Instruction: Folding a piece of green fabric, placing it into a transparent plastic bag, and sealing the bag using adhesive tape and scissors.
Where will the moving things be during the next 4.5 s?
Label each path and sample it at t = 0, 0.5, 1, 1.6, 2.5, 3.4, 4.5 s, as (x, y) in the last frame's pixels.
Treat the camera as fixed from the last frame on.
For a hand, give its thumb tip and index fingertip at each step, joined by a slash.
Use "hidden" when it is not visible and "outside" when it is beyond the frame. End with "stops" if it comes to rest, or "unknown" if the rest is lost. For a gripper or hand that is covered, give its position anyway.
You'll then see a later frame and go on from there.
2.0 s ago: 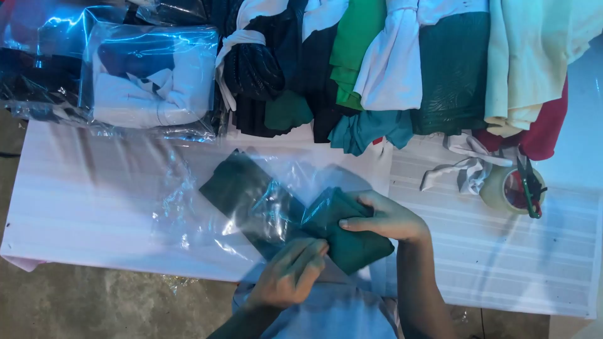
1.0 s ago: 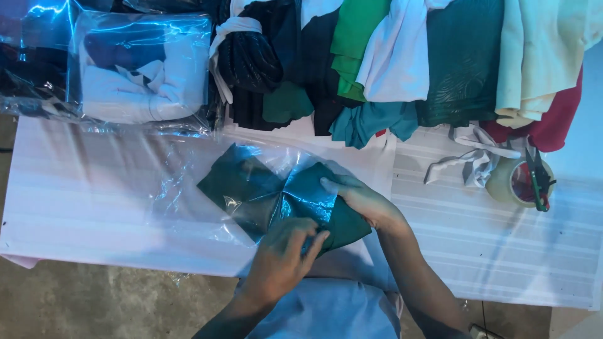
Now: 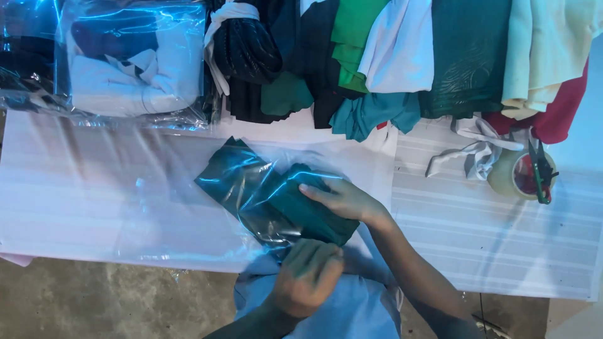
dark green folded fabric: (311, 204) (296, 219) (332, 204) (337, 202) (340, 199) (338, 218) (275, 237)
transparent plastic bag: (240, 202) (296, 229) (301, 190) (364, 209) (399, 234) (395, 247) (339, 246)
left hand: (344, 258)/(340, 260) (426, 282)/(416, 280) (384, 263)/(397, 254) (337, 204)/(311, 173) (330, 242)/(328, 206) (342, 264)/(340, 238) (289, 256)/(287, 237)
right hand: (305, 185)/(303, 179) (305, 221)/(300, 194) (329, 200)/(318, 179) (334, 199)/(328, 197) (351, 194)/(351, 187) (347, 227)/(341, 200) (291, 238)/(291, 212)

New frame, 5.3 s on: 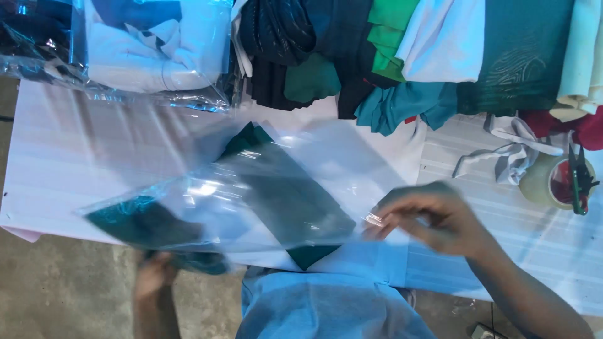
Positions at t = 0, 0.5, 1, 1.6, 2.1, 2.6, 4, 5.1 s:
dark green folded fabric: (155, 234) (110, 236) (162, 214) (261, 177) stops
dark green folded fabric: (285, 196) (280, 197) (382, 191) (441, 204) (351, 187) (377, 184) (382, 216) (384, 195)
transparent plastic bag: (236, 202) (162, 175) (231, 182) (312, 177) stops
left hand: (157, 252)/(166, 237) (111, 241)/(117, 215) (172, 222)/(166, 202) (258, 207)/(213, 175) (369, 190)/(369, 192) (394, 208)/(385, 190) (384, 283)/(365, 276) (367, 274)/(341, 208)
right hand: (391, 225)/(375, 216) (269, 195)/(297, 161) (406, 184)/(398, 167) (435, 231)/(475, 183) (346, 242)/(346, 212) (356, 218)/(364, 218) (396, 159)/(387, 143) (410, 119)/(425, 96)

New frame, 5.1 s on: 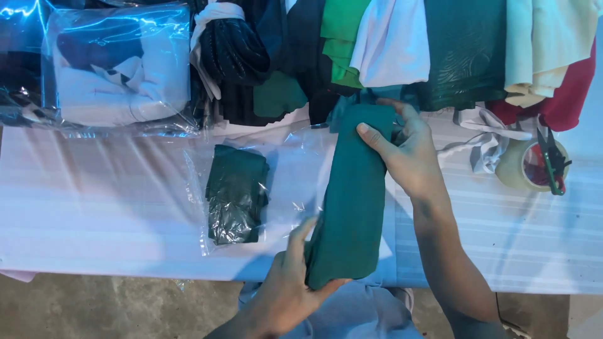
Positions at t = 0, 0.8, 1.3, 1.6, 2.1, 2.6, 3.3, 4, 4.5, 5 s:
dark green folded fabric: (351, 198) (359, 192) (373, 166) (338, 162) (402, 188) (457, 195) (425, 185) (416, 207) (359, 198) (291, 192)
left hand: (345, 277)/(317, 215) (352, 227)/(344, 146) (362, 246)/(319, 153) (365, 188)/(349, 136) (406, 194)/(401, 138) (384, 187)/(391, 172) (369, 173)/(374, 176) (372, 216)/(374, 221) (370, 245)/(375, 244) (393, 249)/(384, 255)
right hand: (361, 123)/(379, 98) (363, 218)/(354, 151) (351, 190)/(401, 139) (320, 221)/(384, 152) (409, 215)/(399, 122) (453, 185)/(519, 121) (412, 164)/(419, 149) (404, 211)/(390, 175) (347, 202)/(339, 198) (290, 179)/(303, 159)

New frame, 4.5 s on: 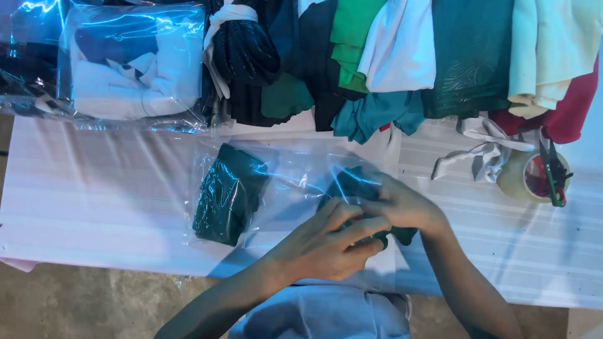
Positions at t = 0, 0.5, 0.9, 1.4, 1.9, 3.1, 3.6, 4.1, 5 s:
dark green folded fabric: (229, 194) (229, 194) (229, 194) (249, 182) (246, 182) (250, 189) (250, 189) (243, 189) (264, 177)
dark green folded fabric: (363, 200) (295, 192) (297, 191) (305, 193) (300, 197) (305, 202) (306, 196) (294, 197) (313, 187)
transparent plastic bag: (292, 193) (287, 197) (300, 195) (313, 195) (315, 195) (319, 204) (314, 201) (307, 199) (328, 189)
left hand: (373, 245)/(378, 244) (396, 250)/(387, 256) (347, 236)/(351, 223) (241, 187)/(216, 165) (252, 199)/(221, 160) (302, 259)/(299, 242) (305, 251)/(308, 244) (241, 196)/(207, 165) (277, 191)/(248, 155)
right hand: (351, 204)/(343, 199) (296, 179)/(309, 160) (287, 189)/(299, 169) (295, 199)/(302, 171) (296, 181)/(299, 183) (321, 201)/(328, 207) (309, 190)/(318, 187) (295, 176)/(310, 196) (333, 220)/(338, 203)

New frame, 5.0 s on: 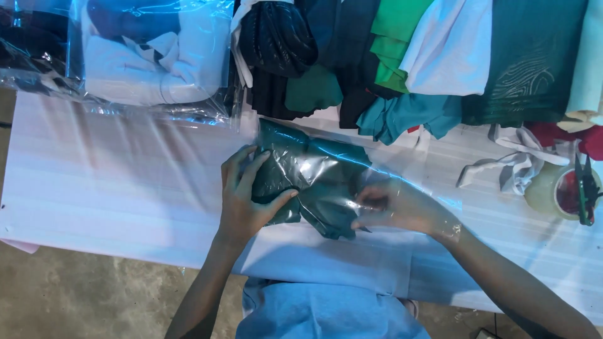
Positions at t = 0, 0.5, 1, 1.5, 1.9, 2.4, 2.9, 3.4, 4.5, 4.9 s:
dark green folded fabric: (280, 172) (279, 172) (277, 180) (279, 205) (279, 203) (280, 204) (280, 206) (280, 207) (287, 234) (336, 213)
dark green folded fabric: (333, 188) (332, 186) (328, 193) (331, 204) (333, 202) (333, 199) (337, 199) (335, 198) (336, 205) (376, 192)
transparent plastic bag: (349, 191) (347, 192) (347, 194) (355, 201) (355, 199) (353, 199) (353, 198) (354, 197) (340, 185) (379, 147)
left hand: (295, 191)/(268, 152) (296, 194)/(268, 154) (307, 212)/(283, 163) (337, 177)/(333, 148) (336, 173)/(334, 151) (335, 171)/(334, 147) (318, 163)/(329, 143) (317, 162)/(329, 143) (318, 158)/(305, 163) (332, 154)/(328, 167)
right hand: (353, 225)/(357, 206) (337, 225)/(345, 206) (339, 178)/(344, 191) (335, 203)/(342, 188) (329, 218)/(345, 203) (338, 215)/(351, 201) (342, 185)/(351, 175) (326, 174)/(338, 181) (400, 180)/(399, 180) (440, 180)/(432, 166)

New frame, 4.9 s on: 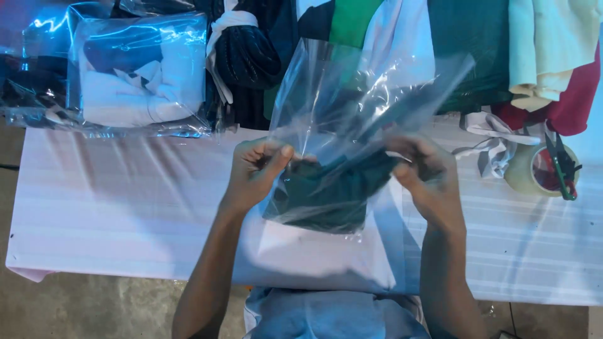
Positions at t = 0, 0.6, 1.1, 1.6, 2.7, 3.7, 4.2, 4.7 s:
dark green folded fabric: (316, 209) (315, 220) (329, 222) hidden hidden hidden hidden hidden
dark green folded fabric: (341, 179) (344, 195) (352, 202) hidden hidden hidden hidden hidden
transparent plastic bag: (344, 141) (349, 162) (345, 150) (359, 163) (330, 197) (331, 186) (329, 185) (327, 181)
left hand: (298, 149)/(298, 163) (318, 169)/(313, 155) (319, 192)/(318, 161) (322, 200)/(305, 210) (297, 218)/(281, 194) (315, 187)/(323, 156) (346, 232)/(327, 172) (343, 215)/(325, 167)
right hand: (393, 159)/(389, 151) (396, 153)/(391, 145) (422, 138)/(404, 158) (427, 184)/(399, 200) (374, 212)/(391, 195) (306, 248)/(325, 182) (309, 250)/(325, 181) (315, 221)/(324, 171)

